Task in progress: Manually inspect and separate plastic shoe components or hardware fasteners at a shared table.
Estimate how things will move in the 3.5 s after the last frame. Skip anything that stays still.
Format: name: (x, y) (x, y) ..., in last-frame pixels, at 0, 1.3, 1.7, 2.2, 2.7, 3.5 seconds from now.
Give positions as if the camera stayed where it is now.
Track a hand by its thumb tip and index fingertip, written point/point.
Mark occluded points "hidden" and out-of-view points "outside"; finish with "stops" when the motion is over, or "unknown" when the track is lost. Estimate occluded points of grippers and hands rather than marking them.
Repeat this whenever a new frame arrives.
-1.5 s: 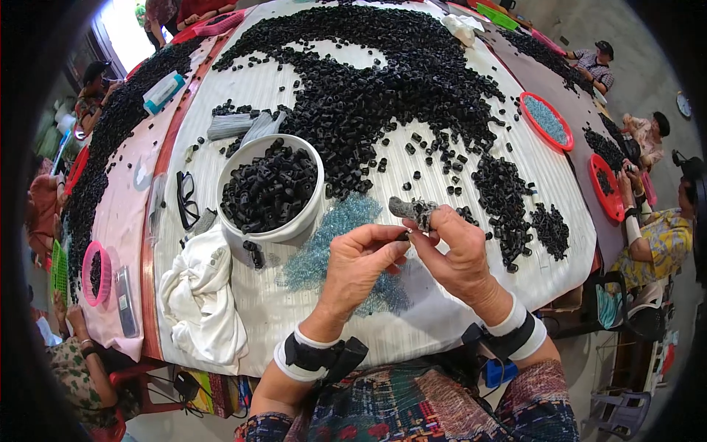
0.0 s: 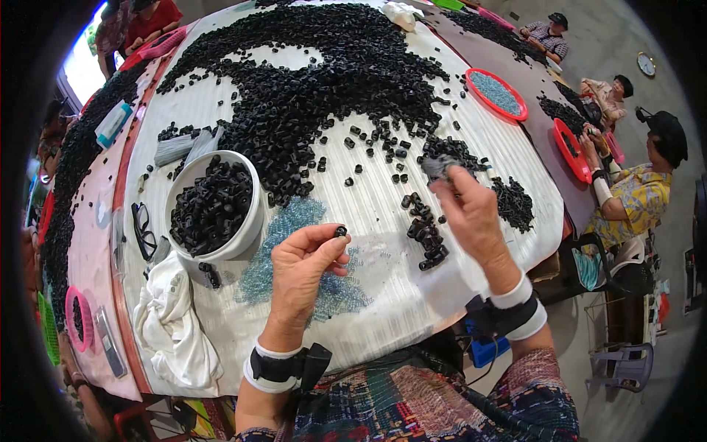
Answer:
small black plastic insert: hidden hidden (366, 224) (353, 231) hidden hidden
left hand: (340, 240)/(340, 229) (348, 242)/(348, 232) (351, 242)/(352, 232) (354, 244)/(351, 234) (354, 242)/(355, 236) (347, 248)/(352, 246)
right hand: (442, 191)/(436, 178) (401, 176)/(399, 173) (371, 224)/(376, 212) (367, 228)/(368, 219) (369, 236)/(363, 228) (351, 262)/(359, 245)

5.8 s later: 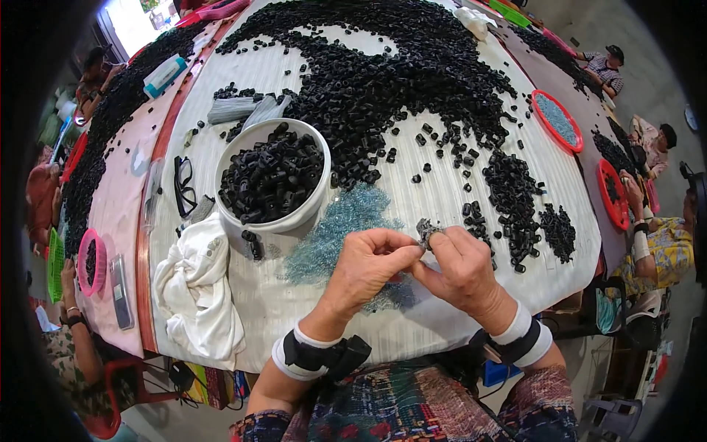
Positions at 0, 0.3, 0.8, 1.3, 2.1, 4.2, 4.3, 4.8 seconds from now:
left hand: (416, 250)/(417, 253) (417, 249)/(418, 254) (422, 248)/(428, 254) (393, 222)/(414, 230) (397, 226)/(396, 220) (397, 226)/(393, 224) (395, 228)/(391, 227) (387, 219)/(410, 198)
right hand: (417, 257)/(434, 249) (418, 259)/(432, 255) (425, 255)/(440, 248) (418, 224)/(421, 198) (428, 223)/(423, 206) (423, 251)/(421, 240) (422, 250)/(422, 240) (407, 295)/(405, 252)

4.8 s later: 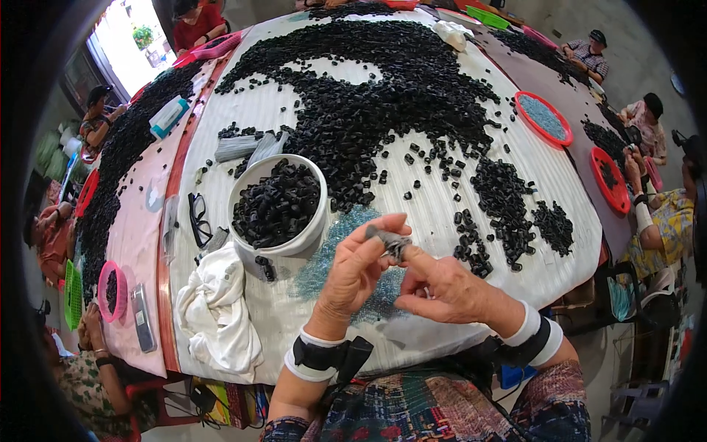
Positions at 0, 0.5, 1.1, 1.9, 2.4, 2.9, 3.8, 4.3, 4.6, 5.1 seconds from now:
small black plastic cap: hidden hidden hidden hidden (403, 250) (380, 229) (404, 249) (408, 252) (405, 250) (406, 245)
left hand: (374, 235)/(396, 215) (386, 253)/(397, 251) (368, 231)/(394, 229) (370, 233)/(384, 231) (393, 249)/(393, 243) (379, 238)/(382, 222) (404, 257)/(402, 246) (408, 261)/(405, 250) (406, 258)/(404, 247) (402, 254)/(401, 242)
right hand: (402, 302)/(396, 263) (387, 311)/(378, 278) (456, 228)/(453, 214) (442, 236)/(433, 224) (417, 260)/(409, 238) (418, 258)/(409, 245) (433, 246)/(431, 223) (422, 246)/(429, 236) (418, 249)/(422, 237) (444, 236)/(434, 214)

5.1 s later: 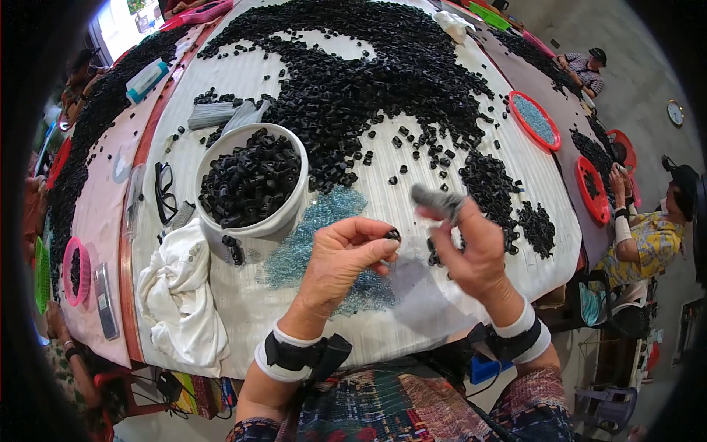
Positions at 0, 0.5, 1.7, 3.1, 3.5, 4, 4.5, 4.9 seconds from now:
small black plastic cap: (393, 234) (385, 231) (391, 233) hidden (396, 247) (396, 255) (396, 257) (398, 251)
left hand: (389, 243)/(388, 230) (382, 240)/(380, 228) (389, 240)/(388, 231) (384, 240)/(386, 239) (388, 239)/(392, 242) stops
right hand: (436, 229)/(430, 204) (443, 206)/(442, 196) (403, 228)/(409, 214) (384, 257)/(401, 240) (398, 250)/(411, 240) (398, 257)/(413, 252) stops

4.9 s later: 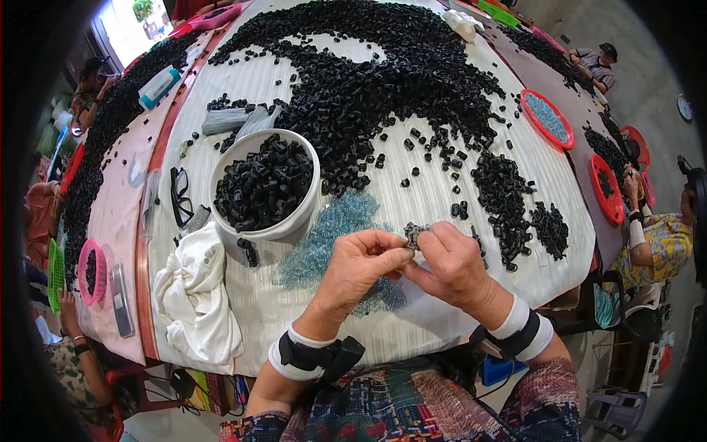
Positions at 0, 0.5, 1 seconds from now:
small black plastic cap: (410, 253) (412, 245) (411, 237)
right hand: (413, 258)/(426, 254) (423, 252)/(426, 243) (420, 240)/(424, 227)

